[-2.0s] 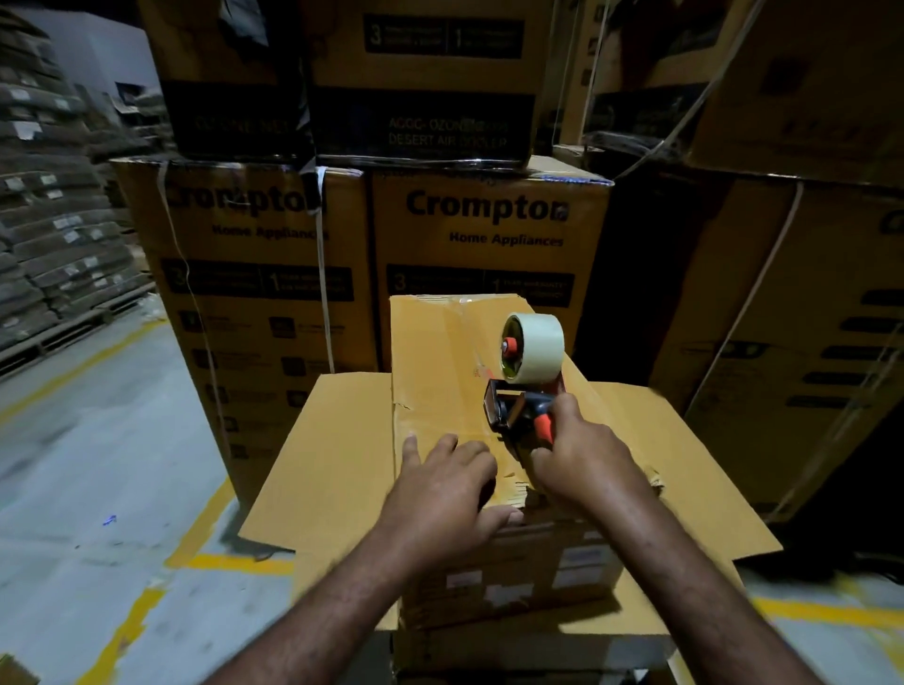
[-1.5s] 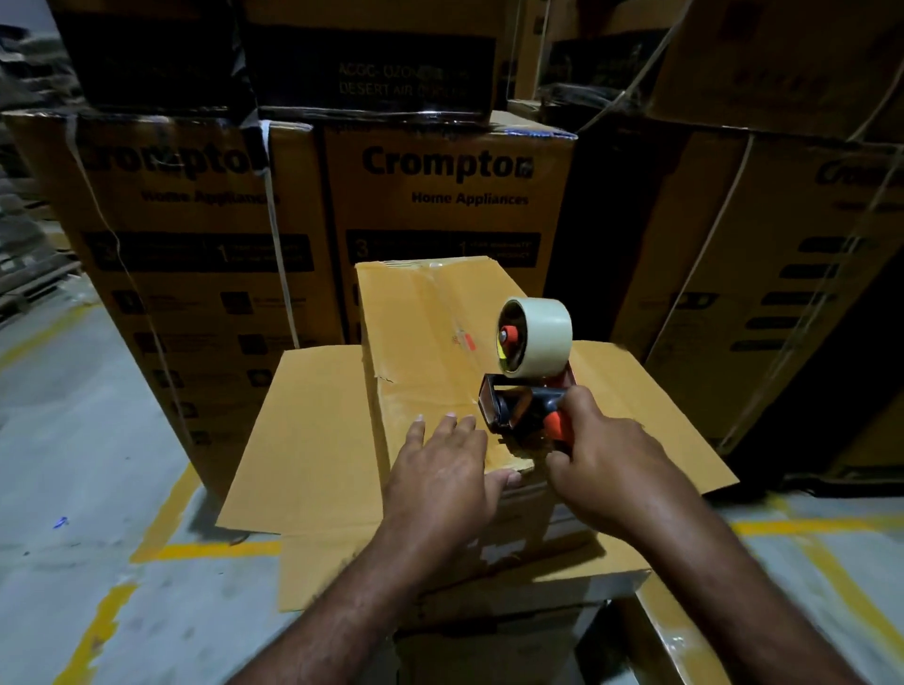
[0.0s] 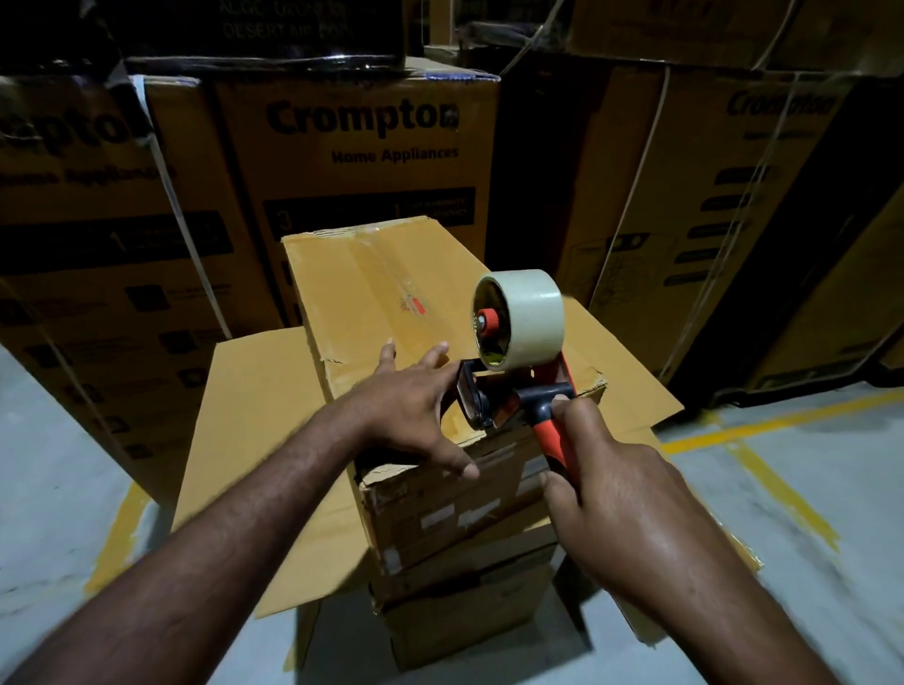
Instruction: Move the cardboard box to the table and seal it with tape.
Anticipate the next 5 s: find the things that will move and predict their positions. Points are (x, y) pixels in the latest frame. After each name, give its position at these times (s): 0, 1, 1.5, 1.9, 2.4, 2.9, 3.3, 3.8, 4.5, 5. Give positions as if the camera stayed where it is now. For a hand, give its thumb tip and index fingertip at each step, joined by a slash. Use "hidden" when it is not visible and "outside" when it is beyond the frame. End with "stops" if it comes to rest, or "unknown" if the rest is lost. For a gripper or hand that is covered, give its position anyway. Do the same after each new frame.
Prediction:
red and black tape dispenser: (520, 370) (547, 438) (559, 481) (560, 496) (547, 484) (524, 488) (651, 441) (654, 380) (590, 336) (574, 270)
left hand: (476, 464)/(467, 347) (465, 450)/(499, 419) (462, 445)/(514, 431) (491, 454)/(528, 406) (494, 447)/(520, 421) (474, 445)/(496, 388) (509, 406)/(489, 389) (463, 441)/(473, 396) (365, 416)/(388, 367) (441, 364)/(418, 337)
right hand: (537, 457)/(550, 393) (560, 552)/(592, 462) (561, 605)/(604, 506) (586, 597)/(632, 503) (557, 641)/(579, 531) (527, 629)/(546, 527) (662, 554)/(689, 485) (694, 489)/(696, 404) (628, 455)/(635, 366) (575, 352)/(597, 293)

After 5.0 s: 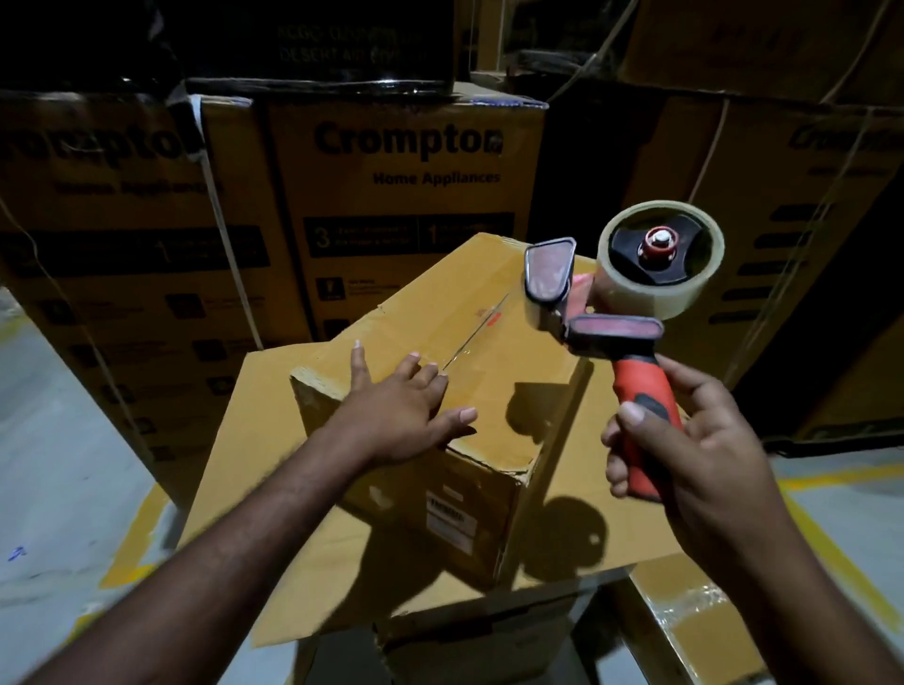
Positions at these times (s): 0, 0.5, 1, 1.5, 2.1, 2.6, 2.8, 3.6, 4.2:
red and black tape dispenser: (630, 321) (591, 220) (595, 232) (596, 233) (595, 234) (592, 234) (594, 233) (486, 285) (480, 278)
left hand: (470, 404)/(447, 369) (504, 358)/(492, 329) (543, 294)/(524, 282) (550, 276)/(552, 262) (537, 308)/(525, 288) (471, 386)/(469, 362) (435, 406)/(433, 383) (348, 284)/(402, 309) (388, 333)/(392, 337)
right hand: (628, 415)/(655, 347) (578, 269)/(598, 245) (579, 274)/(599, 251) (577, 273)/(601, 249) (572, 273)/(595, 254) (573, 269)/(595, 249) (573, 269)/(595, 248) (534, 384)/(529, 308) (534, 389)/(521, 313)

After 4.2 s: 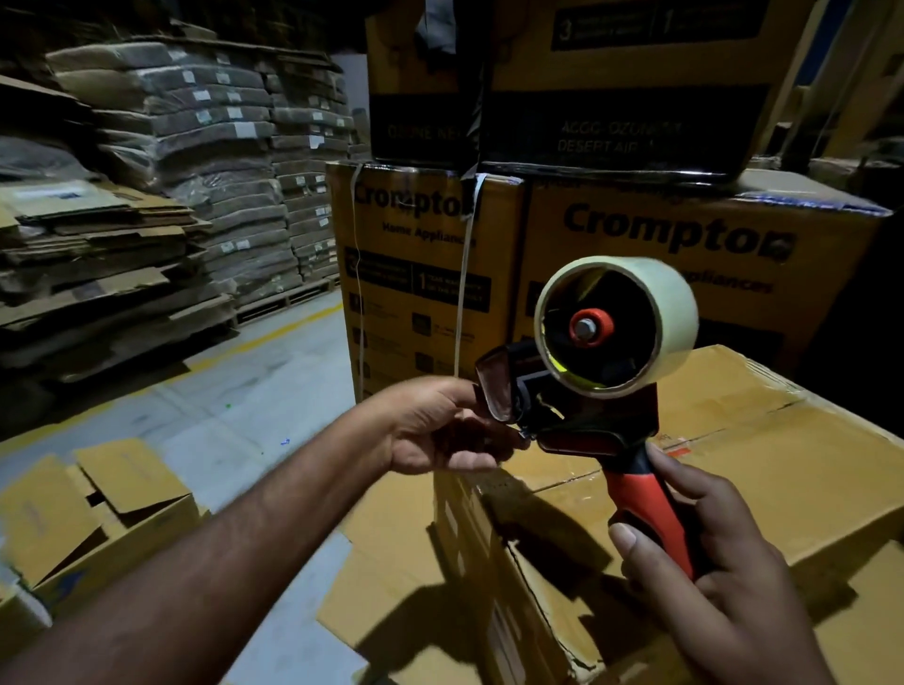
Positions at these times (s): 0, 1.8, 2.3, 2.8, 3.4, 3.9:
red and black tape dispenser: (600, 405) hidden hidden hidden (458, 421) (454, 421)
brown cardboard box with boAt logo: (671, 508) (671, 508) (671, 508) (671, 508) (671, 508) (648, 508)

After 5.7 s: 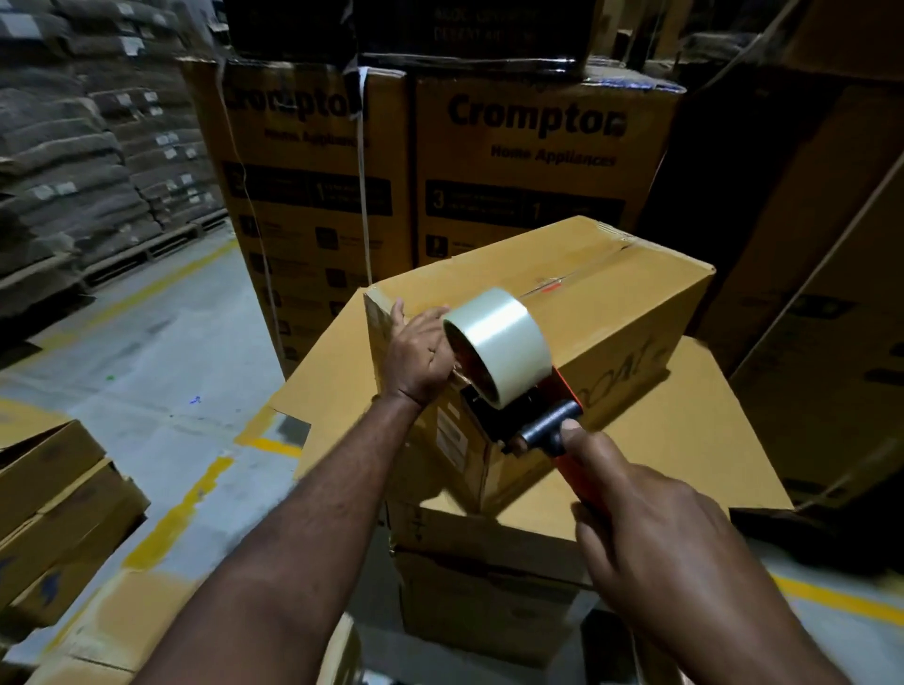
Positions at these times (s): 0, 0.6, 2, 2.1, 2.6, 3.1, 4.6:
red and black tape dispenser: (517, 400) (544, 427) (556, 455) (553, 453) (648, 432) (627, 352) (419, 243)
left hand: (451, 334)/(449, 328) (487, 360)/(487, 357) (492, 397)/(499, 376) (491, 397)/(498, 375) (525, 390)/(516, 373) (489, 381)/(482, 359) (334, 360)/(339, 339)
right hand: (555, 489)/(572, 392) (589, 533)/(613, 433) (560, 546)/(584, 481) (555, 549)/(579, 483) (650, 529)/(676, 465) (636, 462)/(662, 386) (417, 285)/(431, 259)

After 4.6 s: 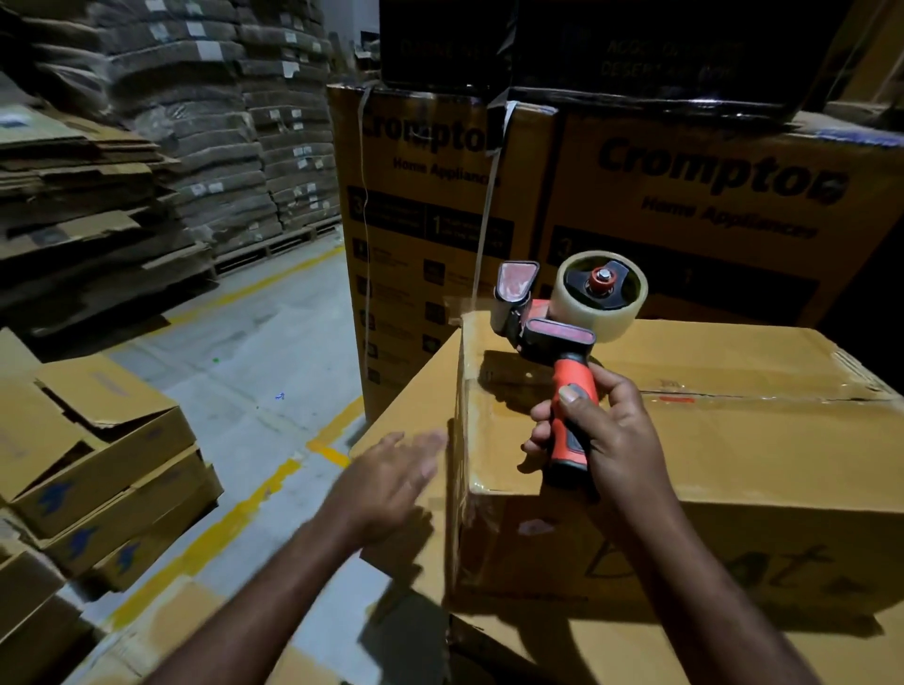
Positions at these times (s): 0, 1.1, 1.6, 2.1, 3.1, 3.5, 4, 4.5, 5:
red and black tape dispenser: (572, 333) (683, 296) (892, 304) outside outside outside outside outside outside
left hand: (437, 452)/(443, 418) (469, 295)/(468, 330) (743, 252)/(736, 335) (887, 348)/(886, 361) (835, 315)/(825, 318) (815, 323)/(801, 325) (833, 325)/(818, 325) (833, 361)/(808, 363) (837, 355)/(819, 369)
right hand: (562, 390)/(581, 353) (673, 341)/(695, 314) (869, 393)/outside outside outside outside outside outside outside

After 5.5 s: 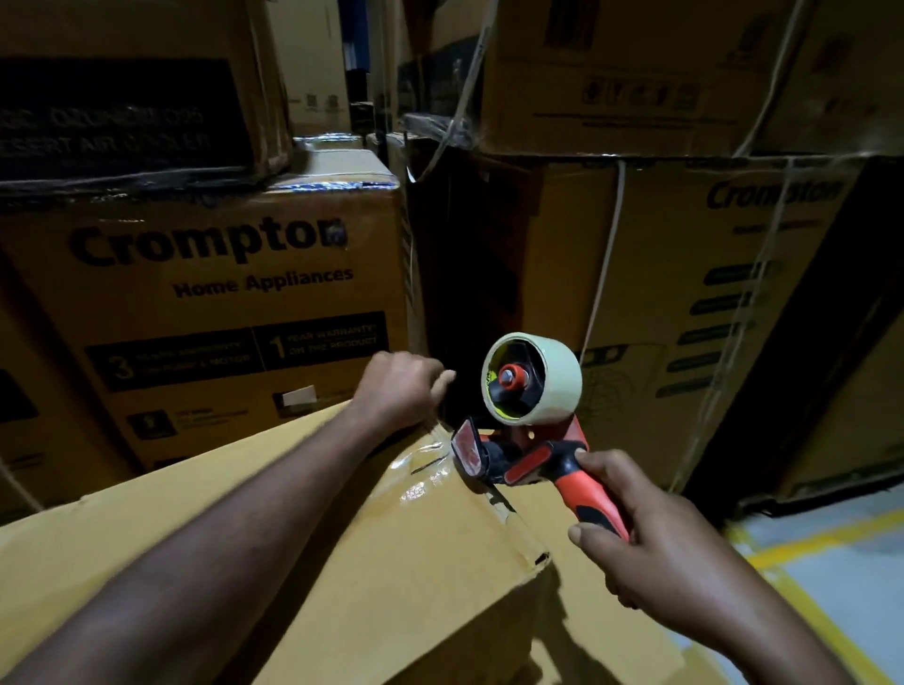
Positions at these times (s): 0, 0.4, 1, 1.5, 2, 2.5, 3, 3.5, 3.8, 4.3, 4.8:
red and black tape dispenser: (528, 435) (522, 434) (601, 499) (631, 515) (678, 584) (691, 631) (676, 651) (642, 636) (627, 626) (679, 623) (703, 604)
brown cardboard box with boAt logo: (275, 579) (259, 583) outside outside stops
left hand: (453, 373)/(439, 380) (463, 422)/(436, 449) (498, 439)/(488, 441) (498, 476)/(499, 496) (531, 496)/(512, 527) (550, 505)/(522, 530) (570, 531)/(548, 539) (558, 569)/(544, 533) (552, 570)/(534, 533) (560, 535)/(529, 523) (510, 559)/(496, 517)
right hand: (564, 520)/(567, 455) (557, 520)/(562, 453) (656, 599)/(646, 517) (684, 616)/(671, 533) outside/(734, 612) outside/(745, 673) outside/(721, 684) outside/(678, 675) outside/(660, 675) outside/(700, 650) outside/(716, 632)

